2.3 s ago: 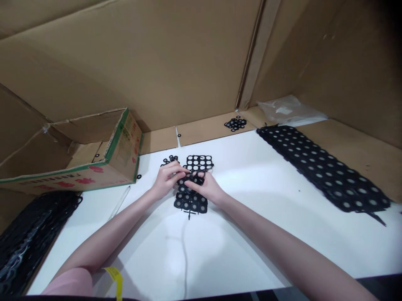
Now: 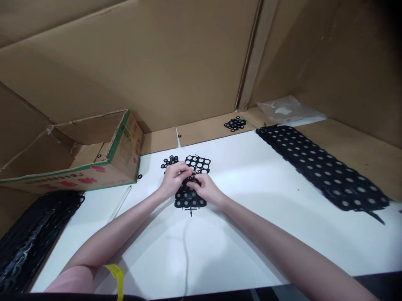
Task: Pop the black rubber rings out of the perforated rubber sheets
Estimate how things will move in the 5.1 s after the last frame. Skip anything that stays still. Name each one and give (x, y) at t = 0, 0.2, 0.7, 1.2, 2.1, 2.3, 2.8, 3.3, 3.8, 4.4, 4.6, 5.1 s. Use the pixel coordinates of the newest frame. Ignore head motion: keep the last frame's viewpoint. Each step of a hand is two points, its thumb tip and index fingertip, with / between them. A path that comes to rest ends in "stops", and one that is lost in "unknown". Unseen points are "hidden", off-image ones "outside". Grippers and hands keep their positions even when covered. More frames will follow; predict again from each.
left hand: (191, 171)/(194, 175) (189, 169)/(192, 173) (176, 163)/(180, 162) (186, 179)/(192, 174) (184, 180)/(196, 171) (182, 175)/(194, 171) (185, 175)/(192, 171) (170, 153)/(174, 152) (180, 170)/(180, 172) (190, 180)/(194, 175) (189, 177)/(193, 176) (188, 176)/(192, 174)
right hand: (187, 183)/(199, 187) (187, 184)/(195, 189) (183, 190)/(186, 179) (181, 187)/(187, 186) (185, 185)/(187, 182) (185, 185)/(186, 182) (185, 185)/(187, 182) (184, 186)/(187, 180) (184, 184)/(185, 180) (184, 182)/(192, 186) stops

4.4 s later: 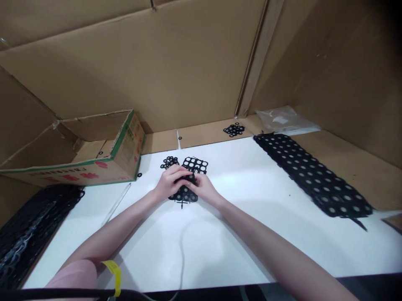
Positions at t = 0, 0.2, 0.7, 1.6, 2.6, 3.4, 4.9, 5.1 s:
left hand: (188, 180)/(192, 176) (187, 177)/(191, 176) (186, 176)/(190, 174) (175, 178)/(181, 170) (183, 177)/(188, 174) (170, 157)/(172, 155) (185, 168)/(190, 173) (178, 159)/(183, 163)
right hand: (182, 182)/(189, 186) (183, 182)/(189, 187) (185, 180)/(190, 186) (183, 185)/(186, 180) (181, 183)/(183, 182) (180, 187)/(182, 181) (187, 183)/(190, 185) (187, 183)/(183, 182)

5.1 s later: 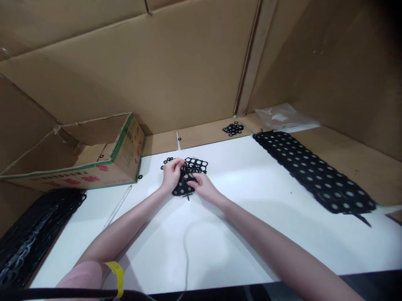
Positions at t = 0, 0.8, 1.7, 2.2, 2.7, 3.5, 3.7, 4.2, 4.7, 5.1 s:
left hand: (178, 160)/(183, 164) (186, 181)/(191, 174) (185, 175)/(187, 176) (184, 177)/(185, 176) (175, 160)/(176, 161) (179, 169)/(183, 167) (183, 174)/(187, 171) (185, 175)/(188, 178) (175, 159)/(177, 160) (172, 163)/(175, 163)
right hand: (187, 184)/(184, 183) (186, 180)/(192, 177) (183, 183)/(192, 189) (183, 183)/(192, 188) (182, 185)/(189, 188) (182, 184)/(186, 183) (182, 183)/(185, 182) (184, 186)/(192, 187) (184, 185)/(188, 186) (185, 182)/(191, 177)

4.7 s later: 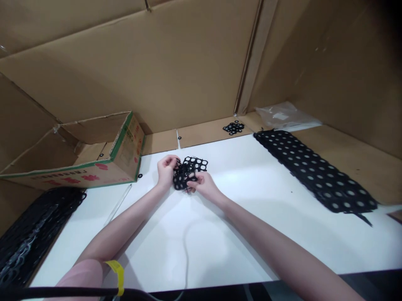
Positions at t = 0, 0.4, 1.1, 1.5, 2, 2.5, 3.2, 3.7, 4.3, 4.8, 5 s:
left hand: (175, 158)/(177, 159) (172, 162)/(175, 162) (186, 172)/(191, 174) (186, 172)/(191, 172) (187, 174)/(192, 172) (186, 172)/(191, 172) (172, 157)/(175, 157) (184, 168)/(186, 169) (181, 169)/(184, 168) (187, 173)/(189, 174) (185, 171)/(189, 175)
right hand: (184, 184)/(188, 185) (185, 181)/(190, 176) (186, 182)/(189, 179) (187, 182)/(191, 180) (188, 181)/(190, 178) (189, 182)/(190, 177) (188, 184)/(190, 178) (185, 179)/(189, 175) (187, 175)/(185, 174) (186, 178)/(186, 184) (185, 178)/(185, 184)

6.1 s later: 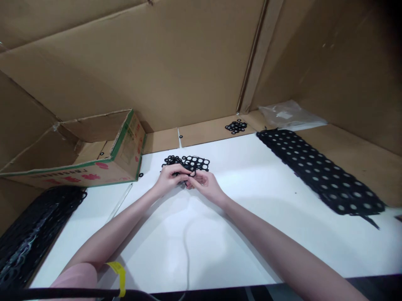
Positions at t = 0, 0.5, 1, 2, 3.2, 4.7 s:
black perforated rubber sheet: (194, 168) (194, 168) (191, 168) (195, 167) (193, 167) (186, 140)
left hand: (189, 175)/(191, 174) (188, 174)/(192, 175) (174, 159)/(179, 156) (188, 174)/(194, 172) (187, 177)/(191, 172) (176, 127)/(169, 127)
right hand: (187, 178)/(190, 182) (187, 178)/(190, 181) (191, 171)/(194, 174) (188, 178)/(188, 179) (187, 178)/(189, 180) (181, 189)/(177, 187)

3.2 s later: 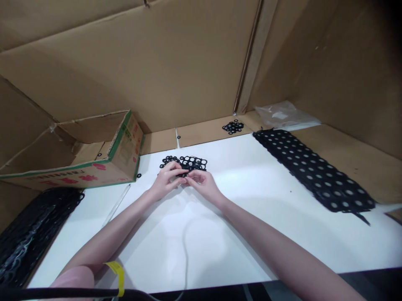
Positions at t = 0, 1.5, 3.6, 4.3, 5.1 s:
black perforated rubber sheet: (190, 167) (183, 141) outside outside (59, 268)
left hand: (185, 177)/(189, 172) (173, 128)/(166, 128) outside outside (99, 228)/(106, 209)
right hand: (184, 178)/(187, 180) (179, 189)/(174, 187) (149, 177)/(148, 170) (145, 180)/(141, 177) (145, 180)/(142, 178)

